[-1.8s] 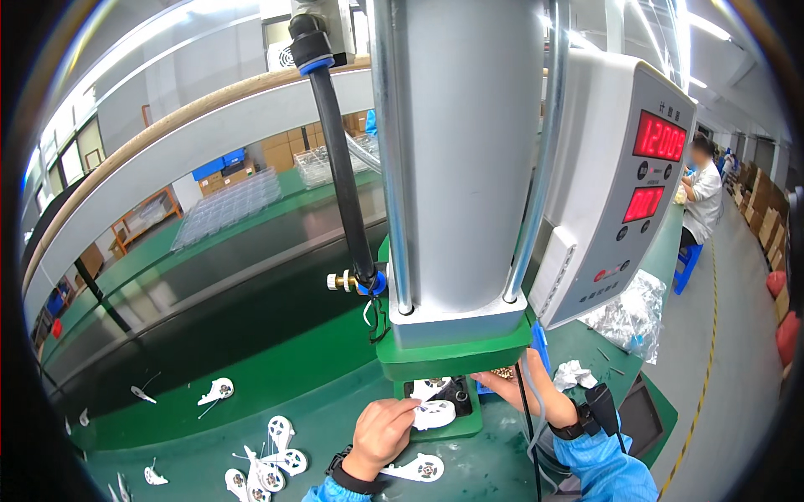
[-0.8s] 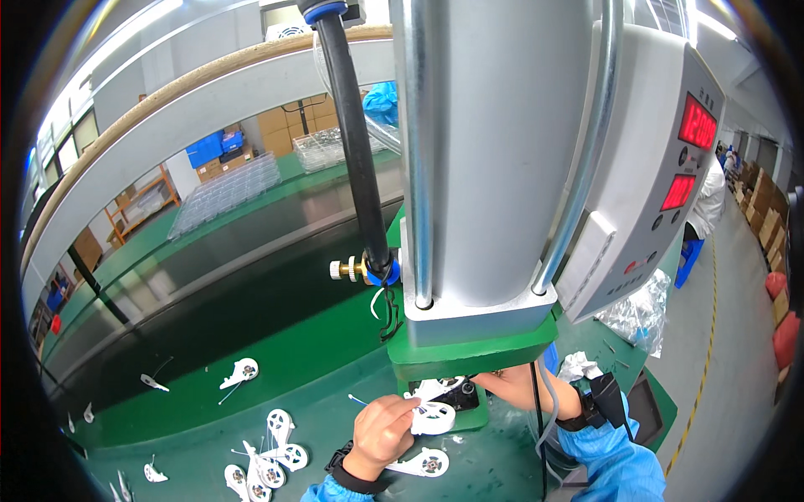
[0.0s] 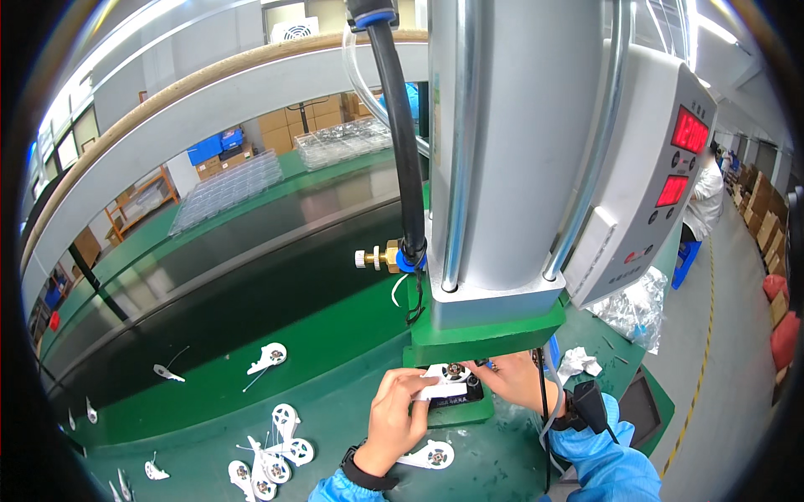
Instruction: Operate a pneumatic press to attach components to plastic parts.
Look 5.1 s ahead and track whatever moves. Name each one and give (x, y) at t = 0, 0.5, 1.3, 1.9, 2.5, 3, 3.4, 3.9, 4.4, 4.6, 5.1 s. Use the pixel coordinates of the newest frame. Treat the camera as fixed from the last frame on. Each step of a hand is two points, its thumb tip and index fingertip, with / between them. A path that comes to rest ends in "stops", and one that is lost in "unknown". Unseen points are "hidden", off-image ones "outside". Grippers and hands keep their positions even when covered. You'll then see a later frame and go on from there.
white plastic part with round wheel end: (440, 390) (355, 416) (340, 421) stops
white plastic part with round wheel end: (450, 373) (450, 373) (450, 373) (450, 373) (450, 373) (450, 373) (450, 373) (450, 373) (450, 373) (450, 373) (527, 442)
white plastic part with round wheel end: (269, 356) (269, 356) (314, 347) (330, 337) (345, 335) (381, 385) (407, 381) (444, 380) (445, 383) (431, 387) (431, 387)
left hand: (424, 391)/(426, 383) (362, 405)/(350, 406) (347, 364)/(328, 346) (334, 362)/(315, 339) (360, 343)/(350, 321) (402, 382)/(393, 370) (430, 384)/(407, 344) (468, 392)/(443, 358) (466, 398)/(439, 366) (476, 438)/(465, 425) (523, 491)/(530, 475)
right hand: (466, 365)/(463, 352) (465, 369)/(459, 360) (576, 341)/(581, 321) (589, 343)/(587, 336) (533, 376)/(530, 360) (509, 377)/(506, 368) (495, 371)/(490, 344) (500, 374)/(497, 369) (499, 379)/(502, 372) (499, 371)/(500, 364) (496, 374)/(495, 364)

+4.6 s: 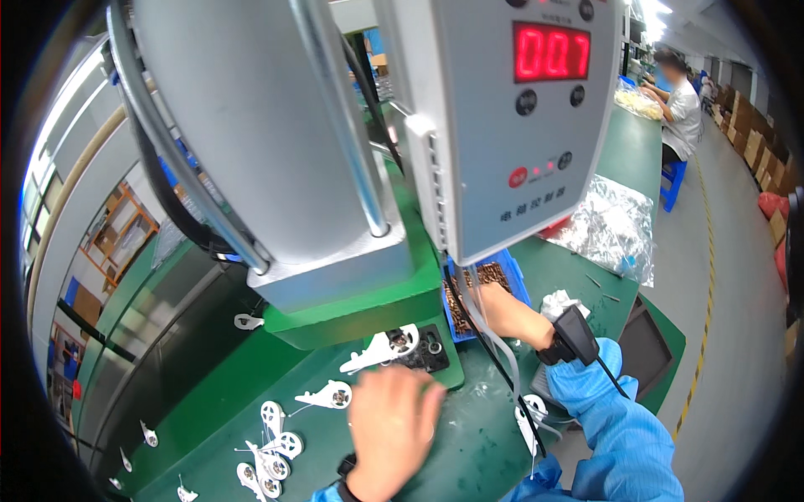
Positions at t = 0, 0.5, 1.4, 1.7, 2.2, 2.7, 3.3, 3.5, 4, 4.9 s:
white plastic part with round wheel end: (529, 418) (506, 393) (368, 399) (294, 390) (221, 291) stops
white plastic part with round wheel end: (249, 323) (249, 323) (249, 323) (249, 323) (302, 267) (210, 275) (289, 366) (292, 364) (274, 357) (271, 357)
left hand: (439, 395)/(426, 382) (512, 444)/(517, 427) (454, 483)/(465, 457) (334, 426)/(333, 399) (307, 274)/(299, 270) (202, 272)/(210, 255) (359, 358)/(338, 324) (346, 355)/(332, 324) (331, 356)/(326, 319) (363, 354)/(331, 337)
right hand: (471, 320)/(472, 311) (470, 322)/(468, 312) (485, 319)/(480, 312) (487, 327)/(481, 316) (507, 320)/(500, 303) (480, 314)/(475, 305) (495, 284)/(493, 273) (491, 288)/(487, 277) (433, 331)/(423, 320) (495, 285)/(492, 273)

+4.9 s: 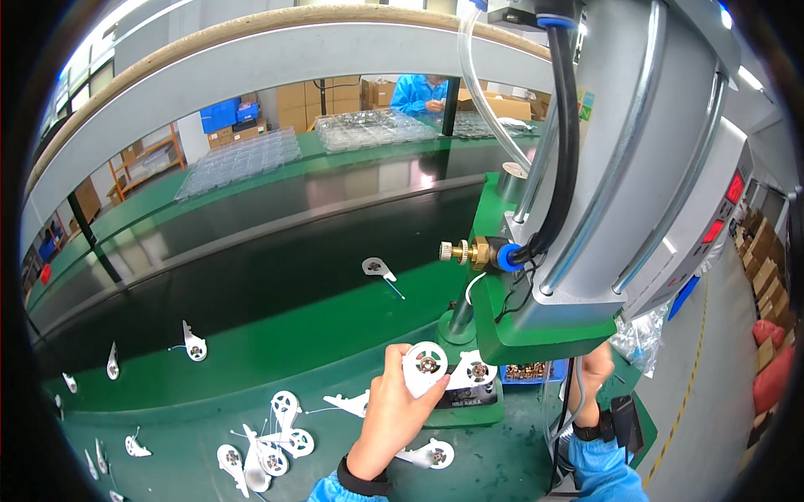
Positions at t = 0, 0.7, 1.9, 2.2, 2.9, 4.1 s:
white plastic part with round wheel end: (425, 366) (410, 360) (307, 292) (451, 379) (471, 388) hidden
left hand: (445, 378)/(416, 356) (432, 373)/(404, 352) (319, 302)/(292, 280) (464, 384)/(447, 346) (485, 394)/(467, 364) (497, 381)/(475, 364)
right hand: (563, 344)/(564, 335) (543, 388)/(538, 378) (541, 398)/(545, 391) (555, 396)/(557, 389) unknown

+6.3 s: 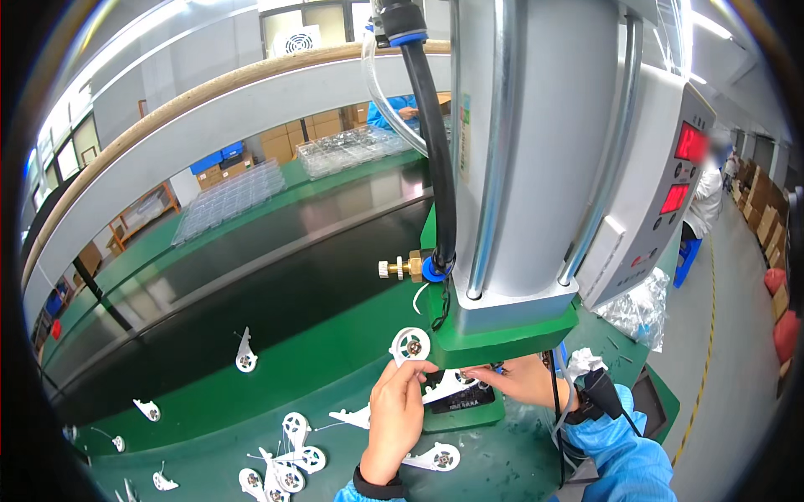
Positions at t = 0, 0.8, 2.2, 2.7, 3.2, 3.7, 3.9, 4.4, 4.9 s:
white plastic part with round wheel end: (410, 346) (398, 353) (330, 300) (448, 380) (466, 378) (441, 383) stops
white plastic part with round wheel end: (245, 354) (245, 354) (245, 354) (245, 354) (245, 354) (245, 354) (281, 336) (331, 311) (392, 364)
left hand: (413, 375)/(430, 365) (415, 369)/(417, 374) (344, 309)/(345, 315) (427, 389)/(418, 352) (438, 375)/(431, 377) (442, 378)/(450, 377) (354, 290)/(364, 275) (323, 327)/(311, 320) (410, 380)/(399, 382)
right hand: (474, 376)/(470, 365) (565, 354)/(566, 336) (507, 388)/(507, 378) (517, 386)/(519, 379) (521, 395)/(523, 386) (534, 381)/(537, 374) (528, 381)/(531, 373) (552, 365)/(553, 357) (499, 395)/(497, 382)

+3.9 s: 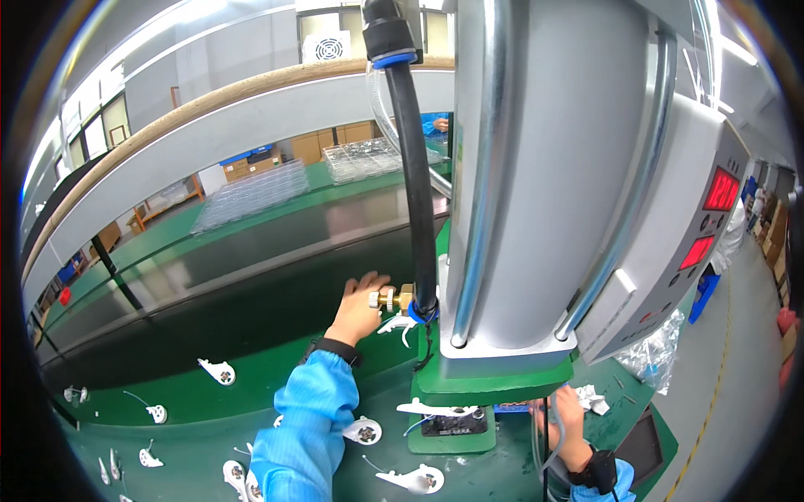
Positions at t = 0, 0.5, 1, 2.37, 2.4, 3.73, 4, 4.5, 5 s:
white plastic part with round wheel end: (351, 331) (353, 321) (404, 387) (336, 402) (338, 403) (431, 418) (434, 418) (432, 409) (436, 407)
left hand: (379, 304)/(390, 290) (344, 335)/(333, 327) (420, 398)/(410, 398) (381, 410)/(372, 405) (381, 410)/(371, 406) (395, 412)/(393, 400) (387, 405)/(388, 408) (391, 395)/(395, 388) (369, 329)/(364, 315)
right hand: (534, 411)/(538, 404) (559, 398)/(561, 391) (502, 422)/(502, 411) (513, 423)/(514, 411) (511, 424)/(513, 412) (502, 412)/(504, 404) (509, 406)/(508, 399) (524, 421)/(524, 410) (524, 413)/(527, 405)

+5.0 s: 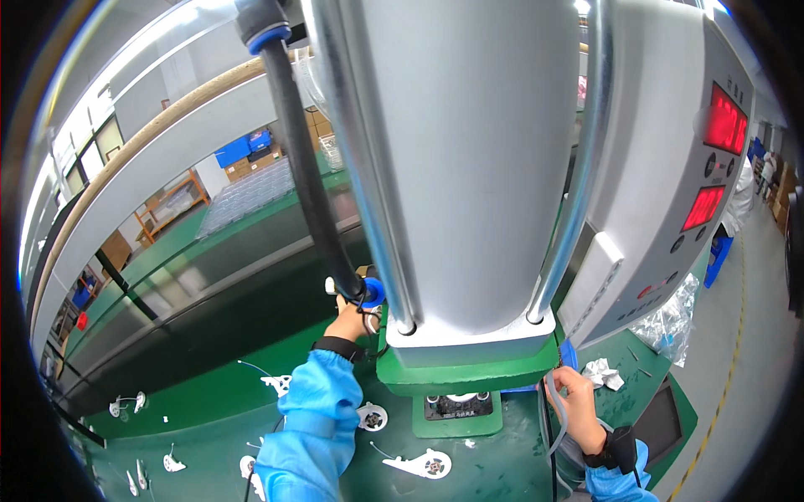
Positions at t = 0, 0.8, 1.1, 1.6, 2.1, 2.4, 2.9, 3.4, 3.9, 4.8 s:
white plastic part with round wheel end: (460, 397) (460, 397) (460, 397) (460, 397) (460, 397) (460, 397) (454, 389) (287, 334) stops
white plastic part with round wheel end: hidden hidden (389, 357) (403, 372) (405, 369) (416, 377) (408, 374) (322, 346) (469, 386) (452, 385)
left hand: (384, 313)/(378, 300) (440, 345)/(435, 311) (422, 365)/(422, 353) (428, 380)/(428, 389) (425, 382)/(430, 392) (426, 382)/(431, 394) (427, 383)/(431, 394) (313, 351)/(316, 346) (452, 373)/(452, 360) (434, 330)/(431, 310)
right hand: (542, 387)/(544, 379) (583, 399)/(583, 391) (527, 406)/(525, 395) (472, 380)/(471, 371) (570, 353)/(564, 338) (544, 382)/(541, 374) (528, 388)/(532, 377) (530, 388)/(532, 382) (525, 388)/(527, 378) (541, 369)/(537, 360)

